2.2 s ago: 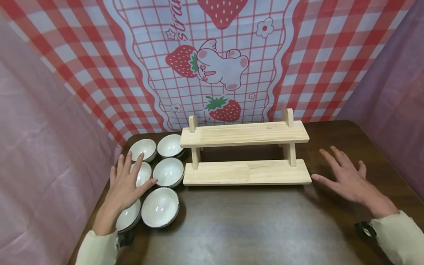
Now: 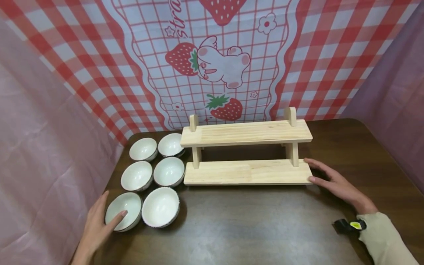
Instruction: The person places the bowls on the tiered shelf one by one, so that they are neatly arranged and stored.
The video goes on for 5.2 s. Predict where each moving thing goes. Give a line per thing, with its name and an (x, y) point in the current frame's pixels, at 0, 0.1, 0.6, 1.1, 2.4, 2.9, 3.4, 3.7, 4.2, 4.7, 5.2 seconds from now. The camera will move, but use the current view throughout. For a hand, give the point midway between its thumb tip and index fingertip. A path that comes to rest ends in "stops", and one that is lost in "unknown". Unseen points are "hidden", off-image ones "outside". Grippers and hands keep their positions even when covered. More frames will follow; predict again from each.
white bowl with brown rim: (124, 211) (124, 211) (124, 211) (124, 211) (123, 212) (124, 212) (122, 212) (120, 209) (123, 200) (133, 190) (143, 184)
left hand: (122, 200) (122, 201) (122, 210) (124, 215) (131, 224) (129, 229) (127, 229) (124, 228) (127, 219) (136, 209) (146, 202)

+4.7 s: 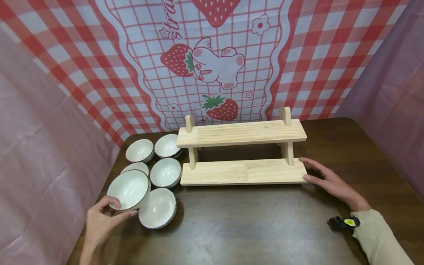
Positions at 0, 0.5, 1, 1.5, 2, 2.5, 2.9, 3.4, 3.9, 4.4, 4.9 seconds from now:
white bowl with brown rim: (129, 191) (138, 185) (153, 177) (167, 169) (184, 158) (192, 152) (200, 144) (212, 139) (224, 133) (237, 128) (247, 123)
left hand: (132, 210) (142, 203) (154, 197) (169, 187) (184, 175) (193, 168) (201, 162) (212, 155) (223, 149) (236, 143) (246, 139)

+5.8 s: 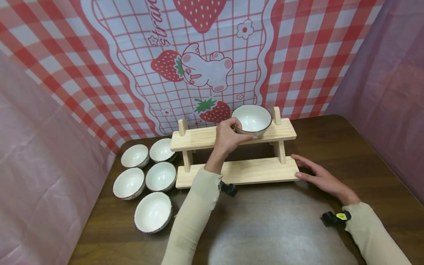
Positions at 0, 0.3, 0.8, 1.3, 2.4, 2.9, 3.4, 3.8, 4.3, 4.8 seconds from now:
white bowl with brown rim: (252, 120) (258, 119) (263, 119) stops
left hand: (252, 134) (258, 133) (263, 133) (265, 132) (264, 122) (256, 122) (247, 126) (237, 129) (230, 133) (220, 140)

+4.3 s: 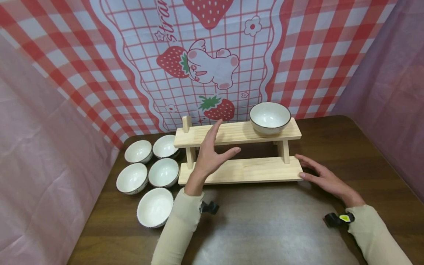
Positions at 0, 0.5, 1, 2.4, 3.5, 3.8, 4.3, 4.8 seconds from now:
left hand: (234, 132) (224, 139) (215, 149) (177, 170) (161, 192) (159, 196) (161, 206) (162, 214)

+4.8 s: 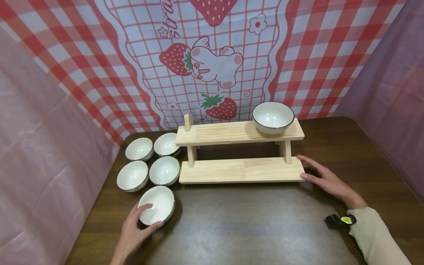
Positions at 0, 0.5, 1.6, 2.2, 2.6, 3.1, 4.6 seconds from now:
white bowl with speckled rim: (157, 205) (157, 205) (157, 205) (158, 205) (158, 204) (159, 200) (168, 175)
left hand: (163, 213) (164, 219) (163, 224) (163, 224) (163, 223) (163, 220) (169, 194)

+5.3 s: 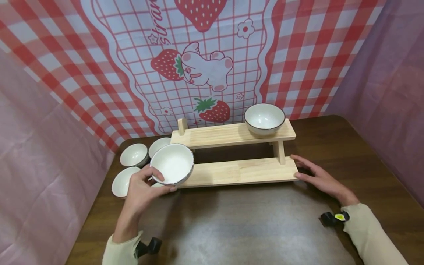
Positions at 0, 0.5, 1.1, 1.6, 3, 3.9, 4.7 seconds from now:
white bowl with speckled rim: (172, 165) (181, 154) (193, 143) (202, 135) (220, 124) (225, 123) (225, 122)
left hand: (174, 182) (182, 171) (193, 160) (202, 152) (221, 138) (226, 137) (225, 126)

